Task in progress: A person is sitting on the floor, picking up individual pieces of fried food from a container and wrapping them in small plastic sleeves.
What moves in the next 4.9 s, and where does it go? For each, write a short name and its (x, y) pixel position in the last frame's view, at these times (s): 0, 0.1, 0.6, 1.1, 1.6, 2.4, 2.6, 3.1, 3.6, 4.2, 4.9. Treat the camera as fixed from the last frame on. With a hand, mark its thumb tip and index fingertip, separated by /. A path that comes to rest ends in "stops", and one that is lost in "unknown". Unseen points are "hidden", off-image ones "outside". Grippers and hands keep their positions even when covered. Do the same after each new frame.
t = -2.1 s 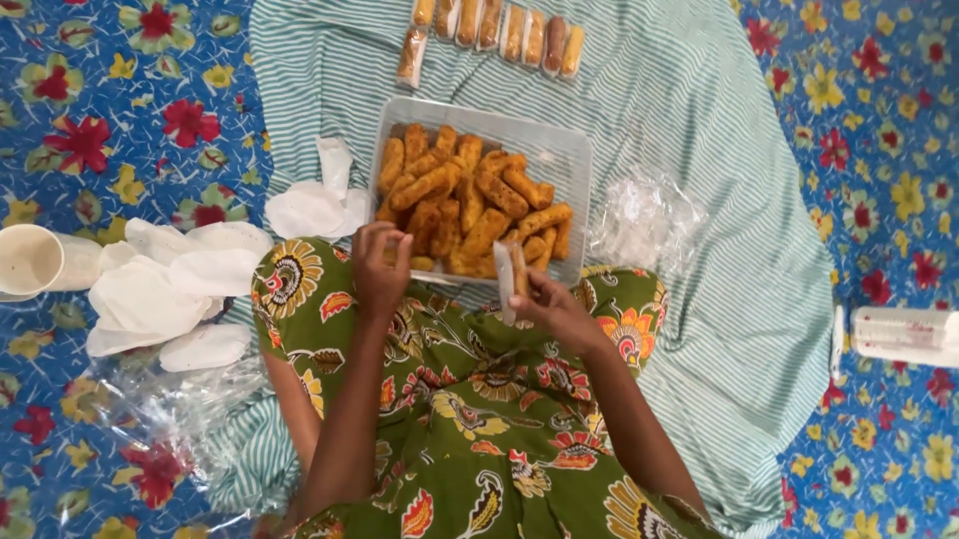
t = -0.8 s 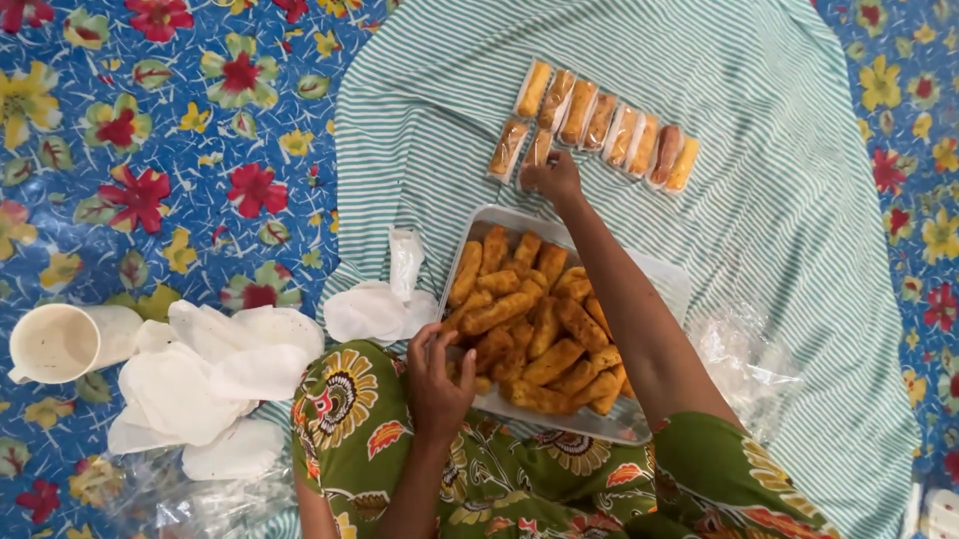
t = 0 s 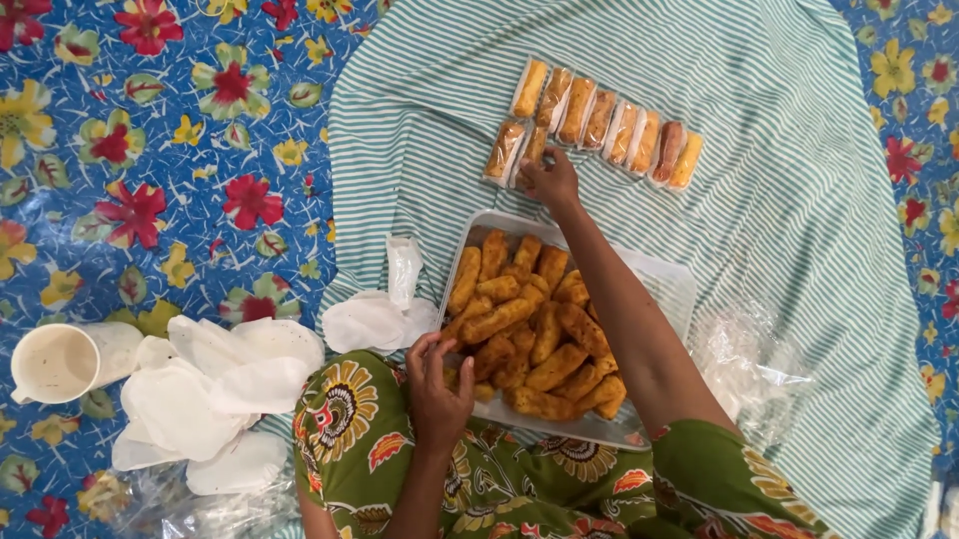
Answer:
white oval paper liner: (361, 323) (361, 323) (361, 323) (361, 323) (361, 323) (361, 323) (361, 323) (361, 323) (354, 314) (353, 336) (564, 372)
left hand: (469, 362)/(454, 343) (469, 362)/(454, 343) (475, 358)/(459, 341) (536, 379)/(540, 357) (646, 459)/(636, 397) (554, 393)/(544, 373) (421, 336)/(418, 322) (339, 310)/(318, 289) (329, 294)/(324, 292) (320, 321)/(310, 313) (538, 347)/(534, 336)
right hand: (524, 163)/(538, 151) (525, 162)/(540, 152) (563, 215)/(574, 192) (664, 388)/(657, 397) (721, 471)/(641, 406) (635, 409)/(690, 384) (654, 426)/(705, 404) (651, 425)/(681, 410) (651, 425)/(676, 411) stops

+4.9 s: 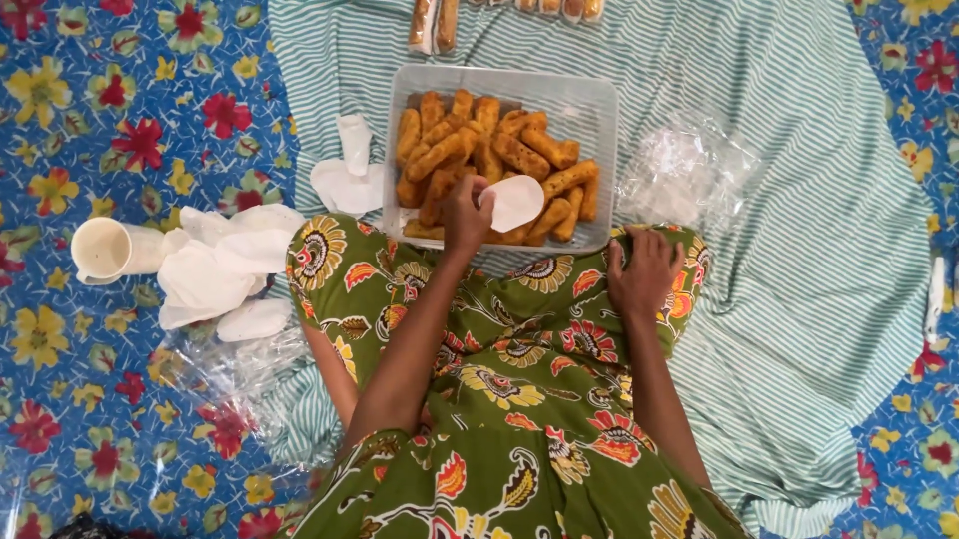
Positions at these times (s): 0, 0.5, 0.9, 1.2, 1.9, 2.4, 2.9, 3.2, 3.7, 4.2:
left hand: (492, 195)/(486, 184) (493, 215)/(489, 191) (495, 209)/(491, 190) (485, 206)/(475, 198) (432, 212)/(433, 206) (428, 212)/(429, 208) (423, 215)/(424, 210) (422, 213)/(423, 208) (420, 215)/(422, 209) (440, 206)/(434, 191)
right hand: (613, 242)/(627, 229) (616, 240)/(627, 229) (613, 241)/(623, 231) (613, 240)/(623, 230) (606, 220)/(613, 198) (562, 173)/(558, 141) (551, 170)/(544, 130) (546, 171)/(542, 134) (548, 168)/(544, 141) (550, 178)/(539, 152)

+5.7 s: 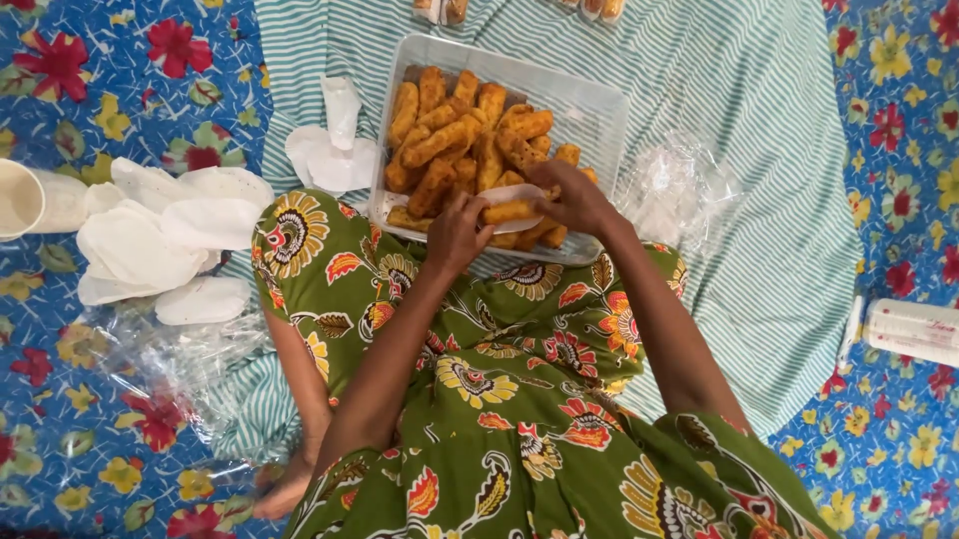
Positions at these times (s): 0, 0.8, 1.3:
right hand: (536, 206)/(532, 175) (541, 220)/(544, 218) (544, 220)/(543, 230)

